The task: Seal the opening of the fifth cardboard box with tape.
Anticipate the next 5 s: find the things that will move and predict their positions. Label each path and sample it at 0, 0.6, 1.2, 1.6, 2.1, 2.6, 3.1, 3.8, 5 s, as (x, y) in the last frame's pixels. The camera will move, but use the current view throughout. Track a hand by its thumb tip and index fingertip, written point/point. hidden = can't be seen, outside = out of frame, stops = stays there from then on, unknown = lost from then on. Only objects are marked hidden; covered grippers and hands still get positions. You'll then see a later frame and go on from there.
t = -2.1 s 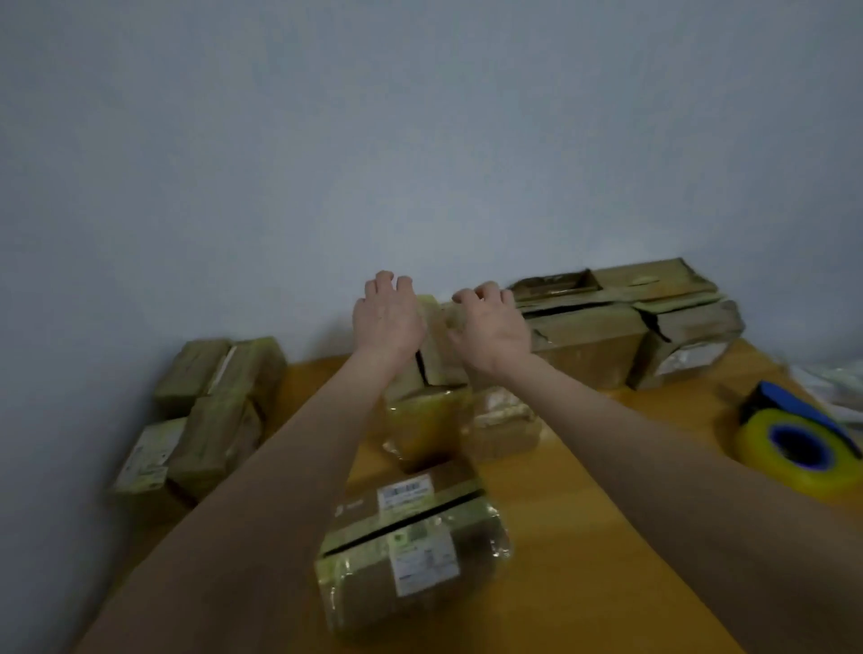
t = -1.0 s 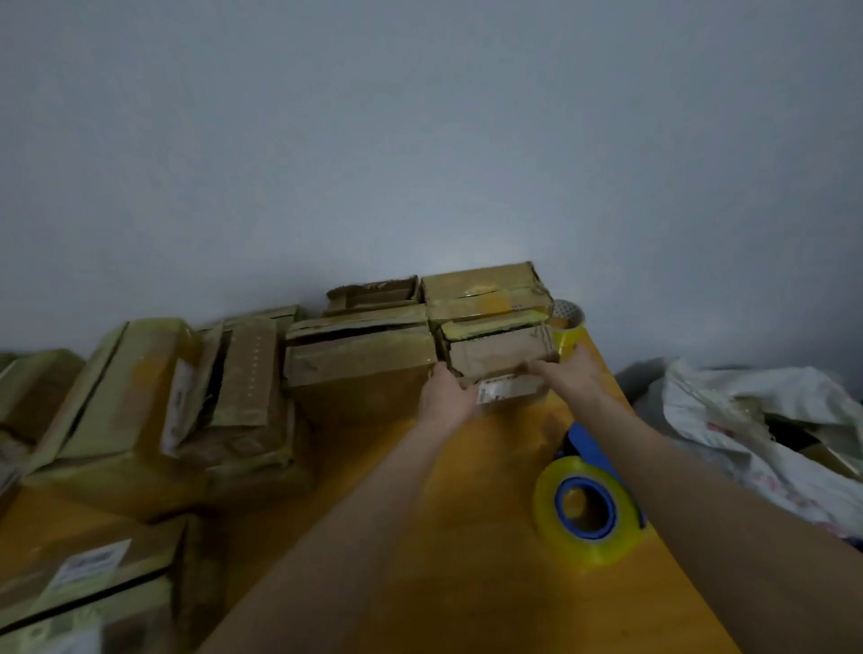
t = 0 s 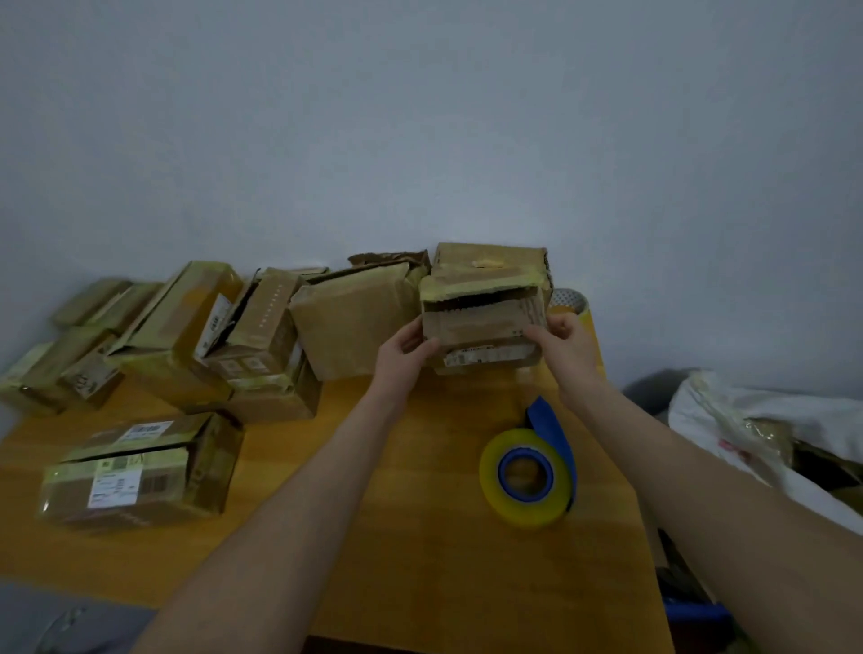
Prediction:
small cardboard box with white label: (484, 321) (499, 306) (498, 259) (476, 248) (430, 253) (537, 193) (518, 263) (464, 352) (405, 470)
plain brown cardboard box with loose flaps: (357, 321) (357, 321) (357, 321) (357, 321) (357, 321) (394, 326) (384, 323) (363, 307) (377, 316)
left hand: (440, 339)/(426, 317) (439, 341)/(433, 308) (410, 288)/(407, 239) (373, 267)/(388, 243) (326, 205)/(361, 228) (357, 336)/(360, 292) (373, 334)/(387, 291) (363, 317)/(372, 281) (325, 281)/(336, 295)
right hand: (522, 325)/(535, 322) (526, 297)/(551, 295) (530, 259)/(545, 258) (480, 288)/(513, 263) (439, 256)/(491, 213) (576, 194)/(566, 206) (533, 257)/(555, 275) (478, 354)/(516, 307) (375, 299)/(414, 293)

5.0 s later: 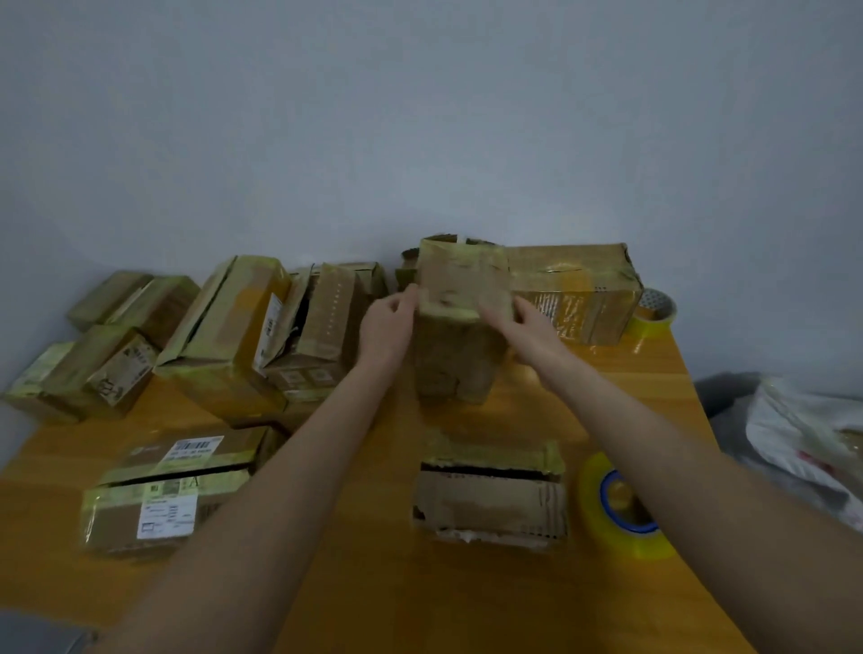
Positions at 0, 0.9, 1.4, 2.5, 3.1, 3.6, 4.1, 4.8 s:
small cardboard box with white label: (489, 494) (489, 494) (489, 494) (497, 499) (494, 482) (494, 489) (498, 494) (490, 514)
plain brown cardboard box with loose flaps: (460, 321) (474, 346) (447, 329) (430, 333) stops
blue tape dispenser with yellow tape roll: (626, 502) (626, 502) (626, 502) (626, 502) (624, 492) (628, 486) (631, 439) (517, 446)
left hand: (413, 283)/(415, 297) (416, 352)/(393, 334) (401, 362)/(367, 343) (486, 496)/(488, 441) (483, 508)/(472, 458) (482, 508)/(473, 457) (485, 512)/(478, 468) (470, 511)/(461, 460)
right hand: (474, 305)/(504, 296) (541, 390)/(537, 365) (495, 375)/(509, 355) (487, 504)/(501, 430) (608, 472)/(642, 439) (646, 506)/(677, 502) (625, 427)/(641, 394) (537, 476)/(514, 411)

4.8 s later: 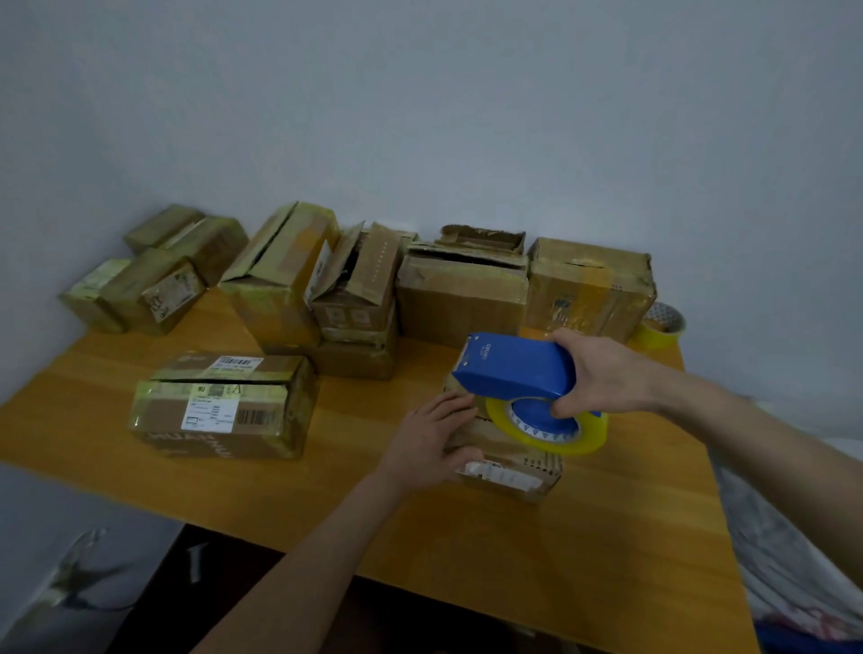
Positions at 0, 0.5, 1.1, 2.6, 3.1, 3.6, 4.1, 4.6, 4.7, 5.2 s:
small cardboard box with white label: (502, 445) (499, 447) (499, 447) (530, 443) (523, 452) (520, 437) (484, 429) (488, 428) (487, 427) (475, 422)
blue tape dispenser with yellow tape roll: (534, 391) (533, 390) (554, 401) (577, 401) (570, 411) (620, 438) (579, 427) (606, 462) (603, 461) (597, 449)
left hand: (483, 443)/(477, 406) (454, 379)/(458, 387) (408, 392)/(408, 409) (490, 445)/(485, 370) (488, 444)/(494, 387) (481, 442)/(486, 384) (476, 448)/(477, 381) (477, 452)/(485, 389) (496, 464)/(507, 405) (485, 454)/(499, 387)
right hand: (550, 413)/(538, 359) (530, 410)/(520, 351) (548, 412)/(526, 359) (551, 410)/(540, 348) (546, 418)/(539, 361) (612, 452)/(589, 393) (567, 442)/(547, 381) (614, 489)/(592, 413) (609, 490)/(593, 417) (607, 476)/(586, 404)

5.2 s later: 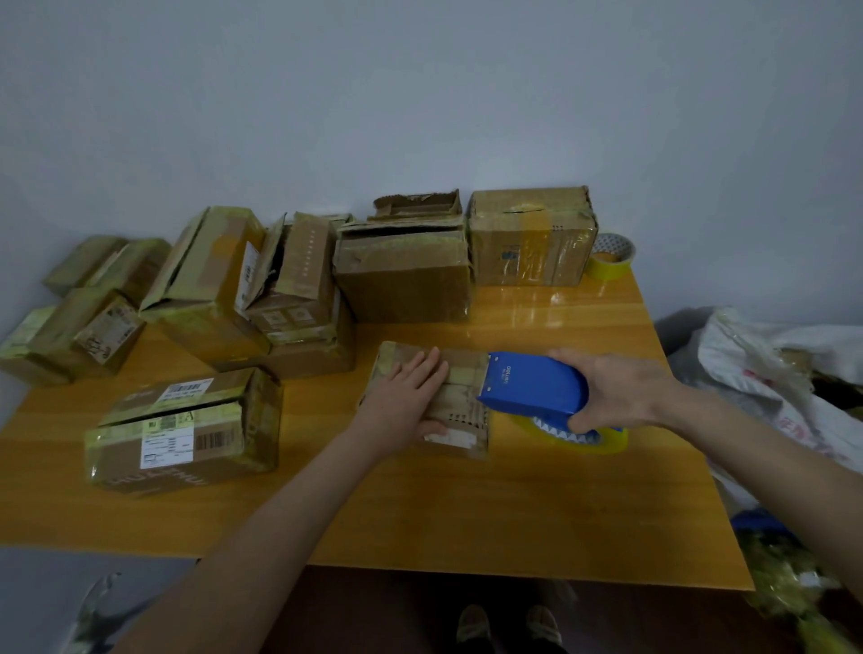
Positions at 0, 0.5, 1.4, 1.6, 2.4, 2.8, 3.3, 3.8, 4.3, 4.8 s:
small cardboard box with white label: (429, 398) (431, 397) (430, 394) (433, 394) (425, 366) (456, 355) (450, 358) stops
blue tape dispenser with yellow tape roll: (553, 398) (588, 417) (570, 427) (567, 424) (604, 424) (589, 367) (545, 346) (535, 353) (537, 362) (536, 372)
left hand: (449, 426)/(452, 356) (441, 448)/(453, 382) (490, 432)/(474, 373) (472, 420)/(433, 364) (441, 411)/(459, 377) (448, 388)/(463, 361) (476, 347)/(483, 334) (473, 353)/(474, 356) (399, 337)/(419, 355) (458, 360)/(458, 361)
right hand: (566, 422)/(538, 354) (601, 446)/(571, 378) (562, 433)/(540, 399) (563, 436)/(538, 396) (603, 444)/(583, 394) (608, 399)/(575, 330) (559, 373)/(531, 304) (542, 381)/(517, 310) (552, 382)/(517, 322) (537, 406)/(512, 340)

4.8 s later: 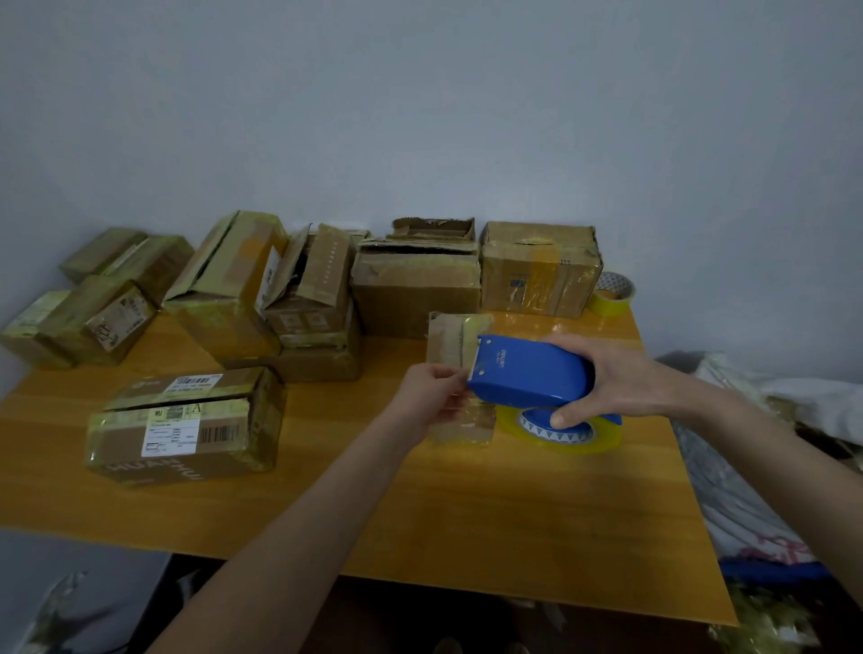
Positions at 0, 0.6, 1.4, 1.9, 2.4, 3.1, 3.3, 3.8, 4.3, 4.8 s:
blue tape dispenser with yellow tape roll: (545, 390) (563, 388) (570, 399) (557, 408) (560, 406) (564, 421) (561, 411) (590, 413) (554, 427) (564, 428)
left hand: (470, 374)/(470, 375) (421, 360)/(423, 369) (410, 392)/(410, 403) (398, 409)/(374, 383) (465, 428)/(475, 377) (466, 436)/(484, 380) (465, 435)/(483, 379) (465, 435)/(483, 380) (473, 421)/(479, 376) (453, 383)/(431, 374)
right hand: (545, 422)/(524, 358) (572, 416)/(546, 349) (578, 423)/(545, 375) (563, 430)/(533, 378) (557, 432)/(537, 377) (557, 442)/(537, 392) (555, 431)/(531, 394) (569, 410)/(565, 393) (563, 406)/(563, 421) (452, 383)/(483, 382)

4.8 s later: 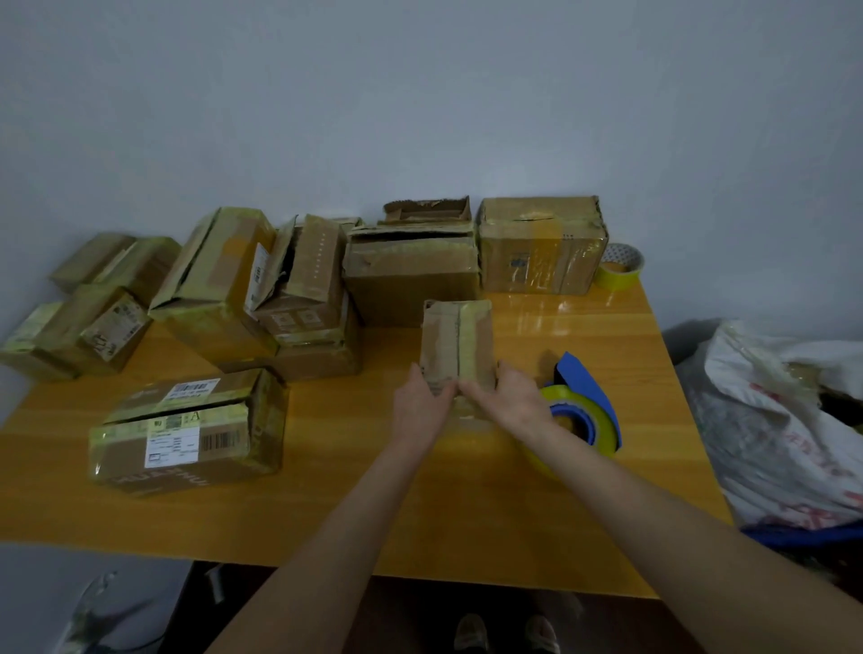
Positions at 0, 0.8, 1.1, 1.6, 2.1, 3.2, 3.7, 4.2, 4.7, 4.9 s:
small cardboard box with white label: (457, 361) (455, 365) (456, 364) (454, 365) (455, 364) (444, 388) (463, 379) (455, 376) stops
blue tape dispenser with yellow tape roll: (577, 415) (577, 415) (577, 415) (577, 415) (577, 415) (577, 415) (569, 420) (568, 420) (564, 431) (592, 388)
left hand: (454, 376)/(431, 366) (427, 394)/(421, 372) (434, 398)/(425, 378) (439, 399)/(414, 353) (443, 376)/(422, 367) (409, 371)/(355, 341) (499, 403)/(479, 352) (484, 413)/(477, 360) (484, 414)/(474, 364) (485, 399)/(473, 358)
right hand: (452, 376)/(486, 371) (469, 399)/(488, 343) (471, 405)/(489, 354) (488, 399)/(482, 360) (467, 376)/(486, 353) (468, 377)/(485, 354) (559, 404)/(601, 378) (577, 421)/(602, 411) (549, 414)/(574, 398) (577, 385)/(589, 360)

